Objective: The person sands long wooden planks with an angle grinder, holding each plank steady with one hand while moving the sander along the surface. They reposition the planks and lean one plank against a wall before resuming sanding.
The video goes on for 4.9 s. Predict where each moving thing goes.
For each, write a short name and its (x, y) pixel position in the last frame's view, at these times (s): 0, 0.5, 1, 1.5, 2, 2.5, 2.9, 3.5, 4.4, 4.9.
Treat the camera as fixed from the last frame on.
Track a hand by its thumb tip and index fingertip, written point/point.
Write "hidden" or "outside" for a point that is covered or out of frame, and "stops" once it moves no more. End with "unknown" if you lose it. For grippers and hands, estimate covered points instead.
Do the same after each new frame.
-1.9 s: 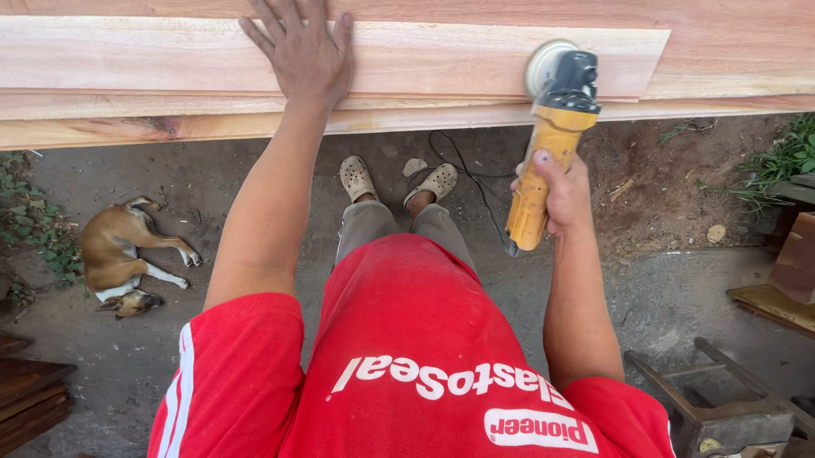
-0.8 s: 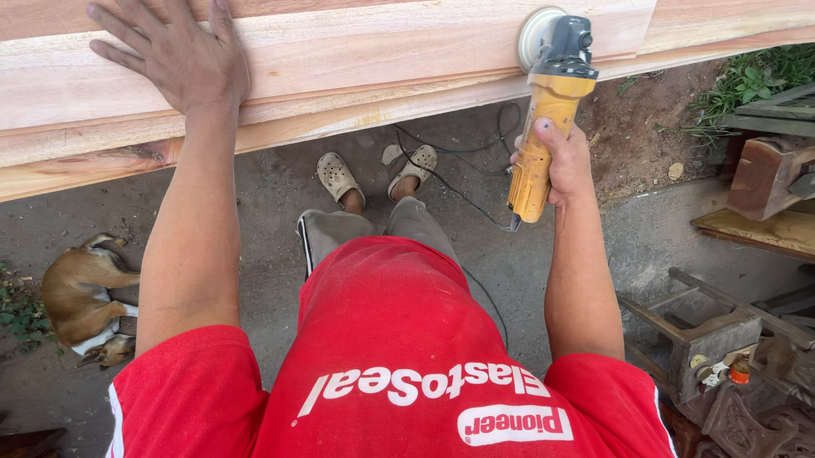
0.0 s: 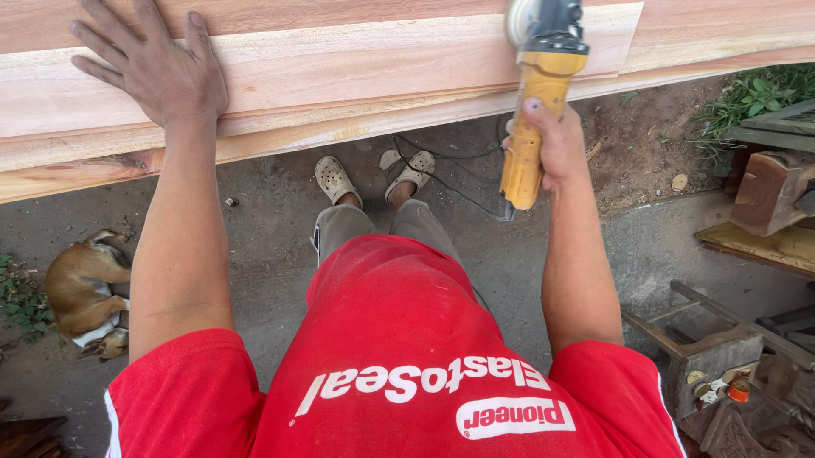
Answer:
yellow angle grinder: (540, 95) (442, 139) (539, 123) (252, 131) (477, 117) (430, 168) (488, 172) (540, 274) (570, 303) (628, 271)
narrow pale wooden plank: (280, 70) (280, 70) (280, 70) (280, 70) (280, 70) (280, 70) (280, 70) (261, 105) (191, 7) (246, 0)
right hand: (530, 103)/(523, 106) (438, 162)/(438, 146) (529, 132)/(519, 127) (252, 166)/(270, 147) (469, 118)/(464, 121) (427, 186)/(418, 170) (488, 192)/(470, 173) (549, 280)/(526, 261) (567, 318)/(553, 288) (634, 295)/(623, 250)

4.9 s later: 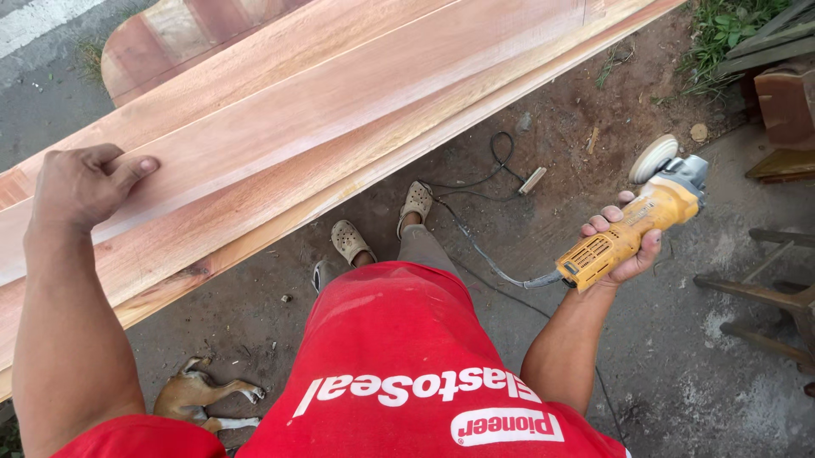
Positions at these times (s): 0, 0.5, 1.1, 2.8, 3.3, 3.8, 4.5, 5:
yellow angle grinder: (639, 216) (573, 91) outside (464, 13) (464, 13) (464, 13) hidden hidden
narrow pale wooden plank: (261, 134) (335, 114) (296, 158) (342, 265) (397, 318) (338, 326) (558, 327) (719, 303)
left hand: (159, 162)/(120, 185) (174, 146)/(139, 162) (276, 132)/(233, 160) (145, 275)/(111, 272) (292, 316)/(254, 316) (363, 320)/(324, 318) (511, 353)/(471, 341) (642, 343)/(610, 339)
right hand: (655, 235)/(628, 201) (587, 57)/(584, 34) outside (461, 268)/(456, 259) (587, 312)/(579, 298) (443, 383)/(445, 375) outside/(579, 446) outside

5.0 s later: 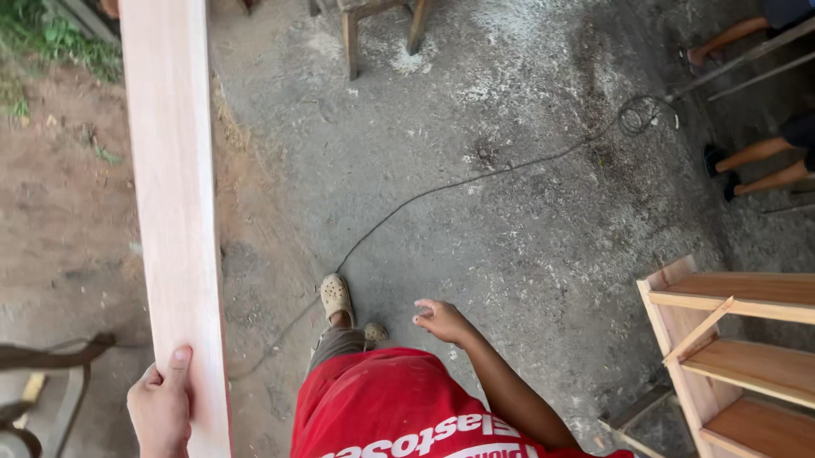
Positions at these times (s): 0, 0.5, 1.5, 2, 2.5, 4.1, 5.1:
narrow pale wooden plank: (176, 229) (125, 42) outside outside outside outside outside
left hand: (182, 348)/(189, 369) (126, 49)/(136, 89) outside outside outside outside unknown
right hand: (410, 317)/(412, 299) (442, 233)/(443, 221) (416, 19)/(413, 11) unknown

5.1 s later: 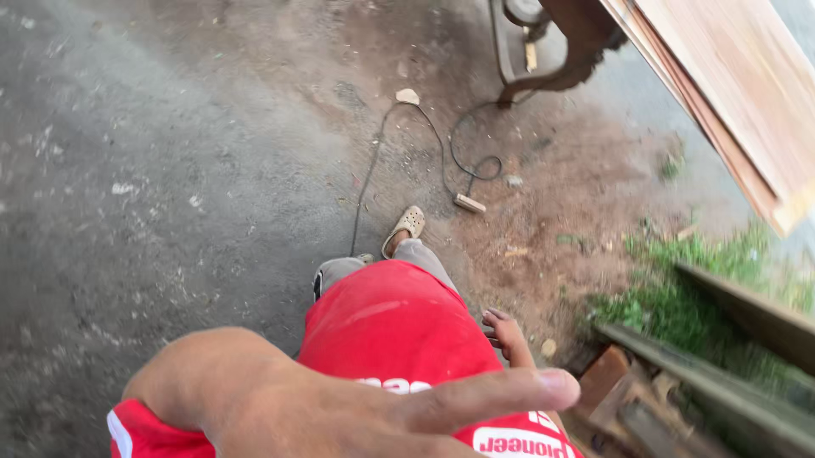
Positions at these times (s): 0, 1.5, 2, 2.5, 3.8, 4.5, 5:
yellow angle grinder: hidden outside hidden hidden (543, 106) (567, 69) (574, 62)
wide reddish wooden plank: (726, 76) (726, 76) outside outside outside outside outside
right hand: (468, 296)/(471, 290) outside unknown

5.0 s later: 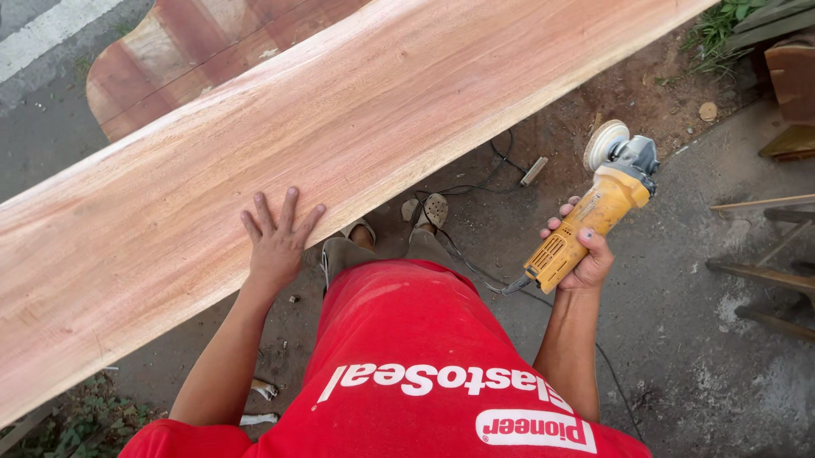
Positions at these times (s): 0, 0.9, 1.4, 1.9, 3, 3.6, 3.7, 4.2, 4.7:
yellow angle grinder: (595, 210) (564, 180) (500, 123) (520, 148) (541, 90) (526, 110) (552, 101) (553, 104) (657, 30)
wide reddish wooden plank: (293, 153) (280, 187) (299, 171) (315, 155) stops
left hand: (292, 238)/(325, 201) (183, 268)/(209, 227) (163, 323)/(171, 269) (381, 256)/(377, 201) (572, 215)/(579, 167) (346, 61)/(296, 57) (345, 74)/(297, 72) (338, 84)/(291, 80) (410, 94)/(351, 70)
right hand: (583, 231)/(577, 199) (526, 201)/(547, 168) (475, 164)/(477, 137) (505, 180)/(498, 153) (533, 111)/(518, 100) (525, 143)/(522, 130) (544, 126)/(542, 115) (547, 121)/(542, 116) (645, 38)/(636, 45)

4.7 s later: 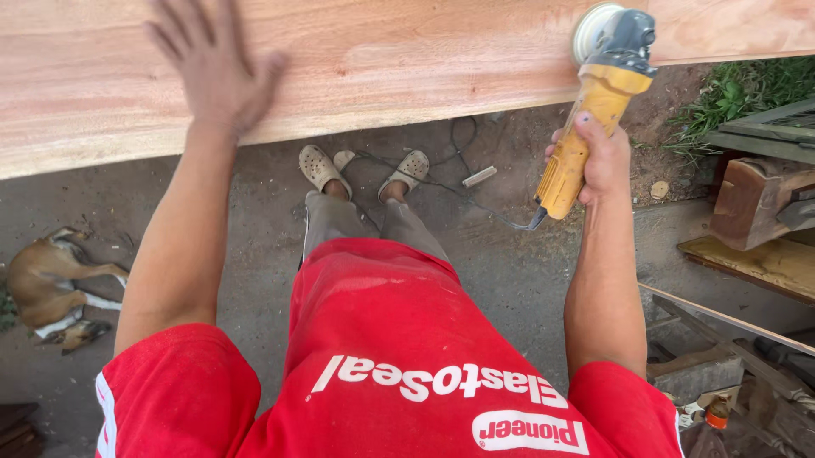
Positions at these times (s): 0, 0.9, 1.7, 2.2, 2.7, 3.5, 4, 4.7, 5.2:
yellow angle grinder: (596, 112) (545, 26) outside outside outside outside outside outside (458, 36)
left hand: (294, 54)/outside outside (259, 2)/outside (261, 6)/outside (261, 9)/outside (250, 2)/outside (245, 6)/outside (261, 15)/outside (255, 19)/outside
right hand: (579, 116)/(573, 116) (526, 47)/(523, 48) outside (388, 13)/(393, 1) outside outside outside outside (452, 69)/(454, 58)

